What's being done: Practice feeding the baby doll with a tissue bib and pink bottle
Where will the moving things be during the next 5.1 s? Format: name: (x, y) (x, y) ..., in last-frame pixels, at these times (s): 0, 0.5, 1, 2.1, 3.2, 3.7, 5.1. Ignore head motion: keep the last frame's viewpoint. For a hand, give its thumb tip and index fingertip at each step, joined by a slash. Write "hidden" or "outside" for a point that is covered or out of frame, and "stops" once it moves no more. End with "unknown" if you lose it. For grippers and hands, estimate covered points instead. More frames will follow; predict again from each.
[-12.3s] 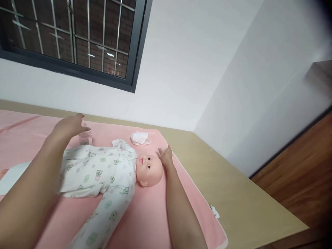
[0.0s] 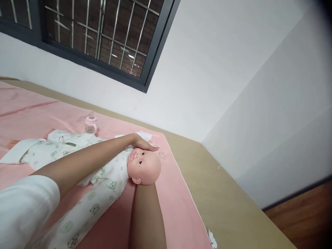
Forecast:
white tissue: (145, 136) (145, 136) (145, 136) (145, 136) (140, 146) (132, 156) (131, 166)
left hand: (162, 151)/(155, 155) (163, 155)/(155, 162) (162, 161)/(153, 166) (133, 126)/(133, 128) (133, 138)/(136, 136) (135, 144)/(131, 145) (133, 156)/(135, 156)

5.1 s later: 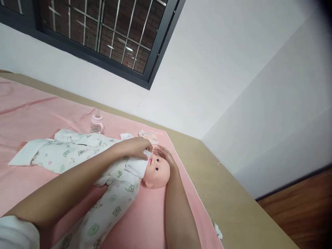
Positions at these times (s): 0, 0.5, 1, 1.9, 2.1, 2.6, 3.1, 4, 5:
white tissue: (138, 165) (140, 162) (142, 159) (144, 164) (144, 163) (143, 161) (142, 160) (139, 164) (140, 160)
left hand: (145, 157)/(147, 157) (147, 156)/(151, 154) (148, 154)/(152, 153) (150, 159)/(154, 157) (150, 157)/(153, 156) (148, 154)/(152, 153) (147, 152)/(151, 151) (146, 162)/(148, 160) (147, 154)/(152, 154)

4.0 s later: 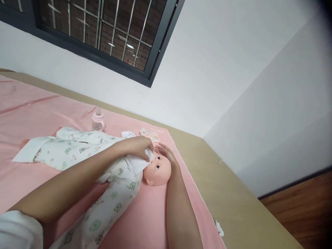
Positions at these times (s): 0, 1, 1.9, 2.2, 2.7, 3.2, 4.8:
white tissue: (140, 162) (141, 158) (145, 158) (145, 163) (146, 162) (145, 160) (152, 135)
left hand: (147, 159)/(149, 158) (148, 152)/(153, 151) (150, 150)/(154, 150) (151, 158)/(157, 157) (151, 156)/(157, 156) (150, 152)/(154, 152) (144, 139)/(147, 124)
right hand: (160, 147)/(161, 144) (160, 146)/(160, 144) (160, 147)/(160, 144) (160, 146)/(160, 144) (160, 147)/(160, 144) (160, 147)/(161, 144) (162, 133)/(157, 130)

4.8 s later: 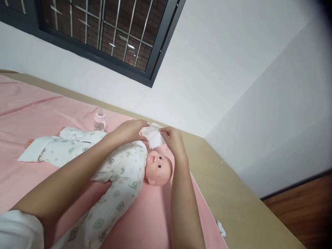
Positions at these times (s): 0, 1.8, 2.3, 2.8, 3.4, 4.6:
pink baby bottle: (101, 121) (99, 120) (100, 121) (102, 119) (132, 129) (141, 135)
clear bottle cap: hidden (169, 148) (170, 151) (173, 149) (174, 120) (154, 123)
left hand: (146, 139)/(149, 124) (100, 125)/(103, 119) (103, 124)/(102, 117) (106, 123)/(103, 114) (135, 132)/(143, 122) (146, 139)/(150, 123)
right hand: (164, 133)/(158, 130) (166, 148)/(173, 143) (168, 151)/(176, 147) (168, 147)/(176, 144) (169, 122)/(181, 108) (162, 126)/(160, 110)

